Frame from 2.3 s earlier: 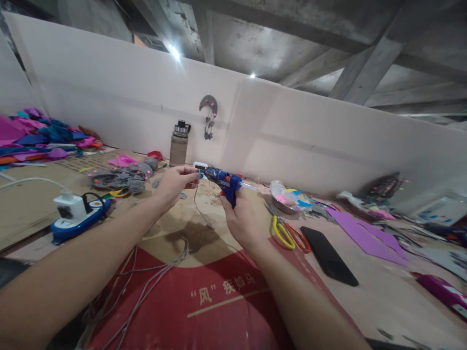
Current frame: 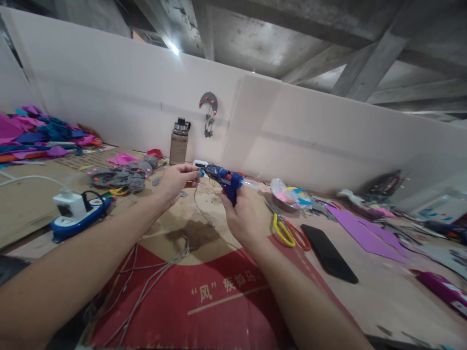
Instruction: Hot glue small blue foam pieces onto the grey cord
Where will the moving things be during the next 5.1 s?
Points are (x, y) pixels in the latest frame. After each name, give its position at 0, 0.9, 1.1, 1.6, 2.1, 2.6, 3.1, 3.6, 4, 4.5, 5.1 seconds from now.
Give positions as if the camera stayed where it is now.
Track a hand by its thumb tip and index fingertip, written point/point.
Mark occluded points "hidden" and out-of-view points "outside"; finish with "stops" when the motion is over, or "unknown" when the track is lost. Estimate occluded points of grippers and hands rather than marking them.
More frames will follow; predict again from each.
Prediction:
blue hot glue gun: (226, 180) (226, 179) (227, 180) (227, 180) (237, 181) (224, 198) hidden hidden hidden hidden hidden
small blue foam piece: (201, 172) (202, 172) (202, 173) (200, 172) (202, 174) (213, 183) (221, 192) stops
left hand: (203, 171)/(200, 171) (203, 172)/(201, 171) (204, 172)/(201, 172) (201, 170)/(200, 169) (202, 175)/(201, 173) (210, 185)/(213, 183) (222, 192)/(222, 191) (223, 190)/(221, 191) (221, 192)/(221, 193) (220, 191)/(220, 193) (223, 192)/(224, 193)
right hand: (224, 194)/(225, 182) (224, 194)/(225, 183) (224, 194)/(225, 183) (224, 194)/(225, 182) (232, 191)/(232, 187) (227, 189)/(230, 191) (227, 189)/(226, 192) (227, 190)/(225, 195) stops

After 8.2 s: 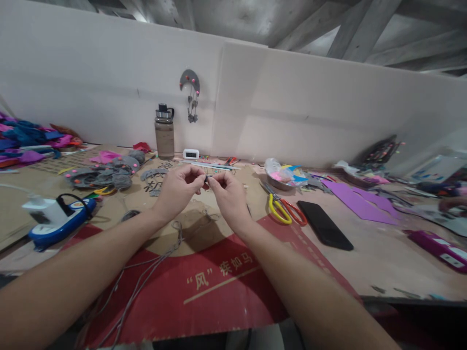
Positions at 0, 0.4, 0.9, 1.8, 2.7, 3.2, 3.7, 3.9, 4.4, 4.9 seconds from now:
small blue foam piece: (207, 180) (207, 179) (209, 178) (207, 181) (182, 160) (165, 149) (148, 138) (160, 144) (164, 146) (195, 163)
grey cord: (180, 238) (180, 238) (180, 238) (177, 237) (176, 235) (177, 233) (184, 227) (187, 231) (187, 235) (182, 233)
left hand: (205, 177)/(207, 178) (207, 176)/(209, 179) (207, 172)/(211, 177) (206, 175)/(208, 181) (180, 157)/(180, 163) unknown
right hand: (210, 177)/(210, 182) (210, 176)/(214, 176) (213, 176)/(214, 181) (210, 179)/(211, 184) (198, 189)/(193, 194) (192, 195)/(188, 200) (191, 204)/(186, 209) (203, 190)/(198, 191) (205, 182)/(212, 198) (185, 208)/(191, 173)

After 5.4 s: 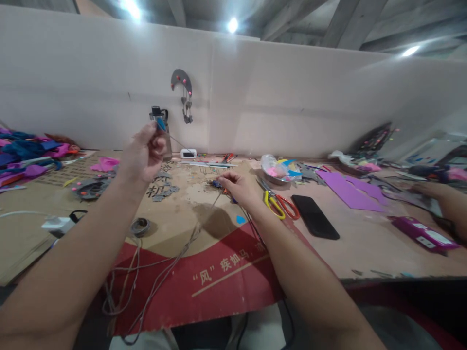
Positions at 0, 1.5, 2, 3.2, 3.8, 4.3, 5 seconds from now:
blue hot glue gun: (221, 187) (221, 187) (221, 187) (221, 187) (221, 187) (224, 186) (219, 158)
small blue foam piece: (161, 124) (154, 120) (186, 166) (207, 177) (196, 167) (191, 163) (186, 162)
grey cord: (196, 231) (195, 252) (188, 243) (187, 243) (187, 239) stops
left hand: (157, 125)/(158, 128) (151, 121)/(151, 123) (184, 163)/(185, 167) (203, 176)/(204, 178) (193, 168)/(193, 169) (187, 165)/(188, 165) (184, 164)/(184, 167)

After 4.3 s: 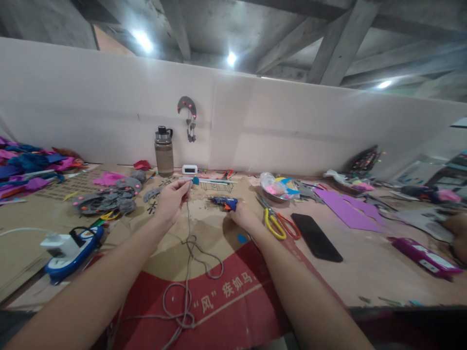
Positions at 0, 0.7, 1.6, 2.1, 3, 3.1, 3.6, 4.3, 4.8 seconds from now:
blue hot glue gun: (226, 203) (225, 179) (215, 186) (215, 186) (215, 186) (215, 186) (215, 186) (222, 182) (227, 202)
right hand: (231, 212)/(234, 208) (224, 197)/(223, 187) (219, 202)/(214, 198) (218, 202)/(214, 198) (217, 202)/(215, 199) (218, 203)/(215, 199) (217, 203)/(215, 199) (222, 199)/(223, 191) (230, 199)/(235, 200)

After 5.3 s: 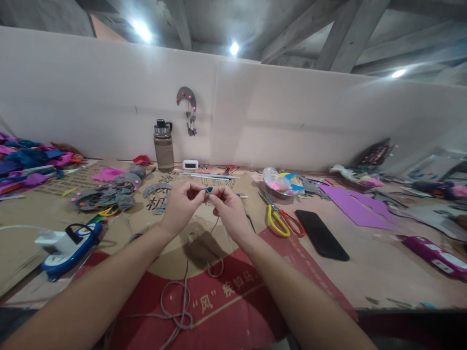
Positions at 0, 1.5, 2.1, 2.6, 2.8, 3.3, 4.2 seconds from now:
small blue foam piece: (209, 191) (211, 193) (213, 194) (212, 197) (210, 199) (214, 197) (215, 198)
left hand: (205, 192)/(205, 191) (208, 191)/(208, 193) (208, 190)/(211, 195) (210, 194)/(210, 197) (210, 194)/(210, 199) (208, 189)/(213, 198) (214, 197)/(215, 196)

